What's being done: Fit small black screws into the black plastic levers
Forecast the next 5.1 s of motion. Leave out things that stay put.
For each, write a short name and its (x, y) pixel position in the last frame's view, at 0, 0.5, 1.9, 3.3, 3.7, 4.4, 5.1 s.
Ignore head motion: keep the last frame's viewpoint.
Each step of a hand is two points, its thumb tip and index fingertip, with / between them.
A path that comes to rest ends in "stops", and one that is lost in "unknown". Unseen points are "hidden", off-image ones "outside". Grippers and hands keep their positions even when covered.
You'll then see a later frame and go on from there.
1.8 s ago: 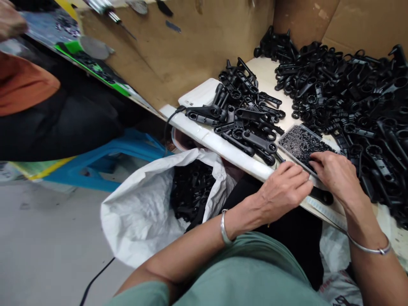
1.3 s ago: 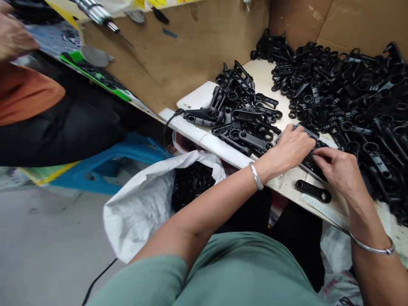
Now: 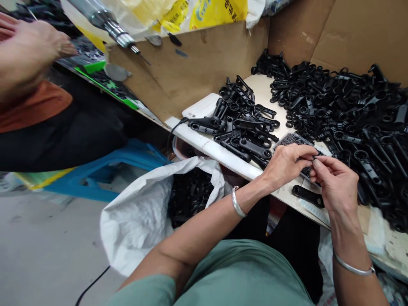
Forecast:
small black screw: (314, 158) (314, 157) (324, 178) (319, 181) (319, 180) (318, 181) (334, 205)
left hand: (309, 161)/(317, 158) (311, 160)/(313, 155) (325, 180)/(324, 172) (320, 183)/(319, 175) (318, 182)/(318, 175) (314, 183)/(321, 178) (302, 196)/(309, 198)
right hand: (313, 161)/(314, 158) (314, 159)/(317, 156) (326, 180)/(322, 182) (321, 183)/(317, 189) (319, 180)/(319, 182) (319, 184)/(316, 182) (334, 205)/(334, 205)

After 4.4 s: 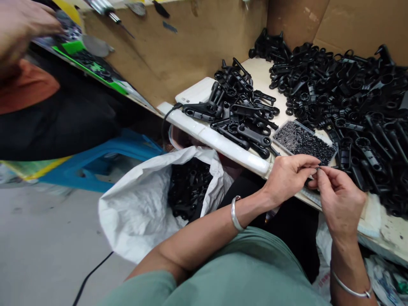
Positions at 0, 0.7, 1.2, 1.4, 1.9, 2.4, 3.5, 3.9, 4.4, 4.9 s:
black plastic lever: (309, 184) (311, 184) (310, 189) (309, 188) (308, 188) (306, 188) (305, 187) (313, 191) stops
small black screw: (318, 167) (333, 192) (323, 194) (320, 191) (318, 191) (316, 191) hidden hidden hidden hidden
left hand: (314, 170)/(321, 164) (301, 183)/(307, 185) (299, 188)/(303, 193) (300, 188)/(304, 193) (302, 188)/(304, 194) (299, 189)/(302, 197) (299, 190)/(301, 197) (304, 196)/(307, 202) (306, 201)/(312, 205) (304, 197)/(314, 204)
right hand: (318, 170)/(316, 169) (332, 191)/(332, 191) (324, 196)/(323, 198) (322, 195)/(320, 196) (317, 193)/(316, 195) (313, 190)/(317, 200) (314, 192)/(315, 200) (321, 197)/(331, 183) (318, 192)/(325, 184) (319, 192)/(323, 184)

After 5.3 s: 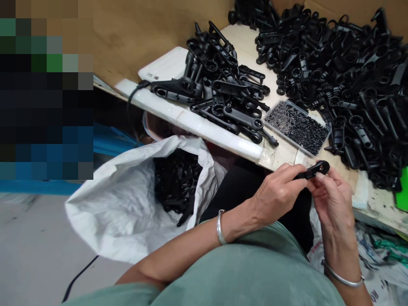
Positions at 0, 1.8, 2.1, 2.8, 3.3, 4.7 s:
black plastic lever: (243, 117) (243, 117) (243, 117) (298, 160) (298, 167) (300, 169)
left hand: (302, 180)/(309, 186) (263, 151)/(271, 156) (241, 137)/(248, 141) (282, 161)/(284, 154) (290, 169)/(289, 170) (290, 167)/(290, 175)

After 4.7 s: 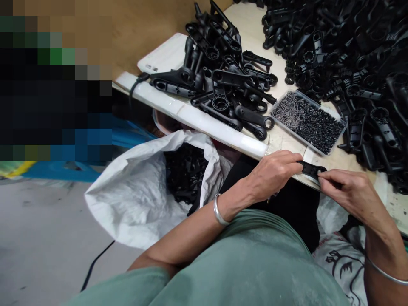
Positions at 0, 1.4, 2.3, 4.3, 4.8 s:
left hand: (298, 168)/(297, 175) (303, 119)/(300, 131) (293, 99)/(292, 113) (297, 117)/(293, 120) (295, 111)/(291, 119)
right hand: (322, 178)/(316, 183) (317, 135)/(313, 136) (329, 141)/(323, 141) unknown

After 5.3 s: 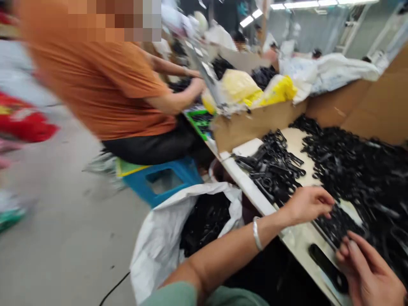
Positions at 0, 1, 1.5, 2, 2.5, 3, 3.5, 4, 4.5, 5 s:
small black screw: hidden (346, 248) (348, 254) (351, 259) (353, 292) (344, 282) (342, 281) hidden hidden hidden
left hand: (334, 212)/(335, 209) (350, 254)/(344, 243) (346, 257)/(346, 254) (340, 256)/(349, 257) (315, 257)/(321, 270) (326, 271)/(328, 275) (325, 270)/(330, 277) (325, 268)/(331, 278) (324, 266)/(329, 279) (327, 269)/(332, 272)
right hand: (350, 248)/(347, 236) (348, 253)/(348, 253) (349, 261)/(345, 255) (357, 266)/(353, 262) (357, 298)/(352, 299) (350, 291)/(347, 293) (342, 288)/(340, 293) (343, 284)/(344, 298) (354, 294)/(345, 302) (349, 285)/(370, 274)

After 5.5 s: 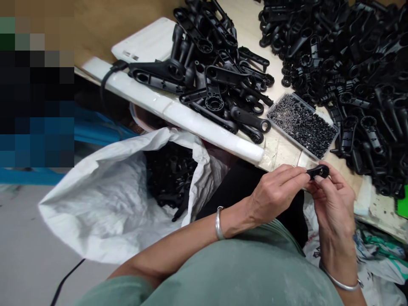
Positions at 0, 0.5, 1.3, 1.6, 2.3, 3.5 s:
black plastic lever: (313, 173) (323, 186) hidden hidden hidden hidden
black plastic lever: (250, 119) (250, 119) (250, 119) (250, 119) (256, 122) (295, 170)
left hand: (303, 183)/(311, 181) (318, 206)/(321, 193) (250, 130)/(254, 132) (255, 126)/(254, 132) (253, 135)/(250, 140) (285, 171)/(282, 177)
right hand: (313, 175)/(319, 165) (328, 183)/(330, 165) (373, 123)/(365, 107) unknown

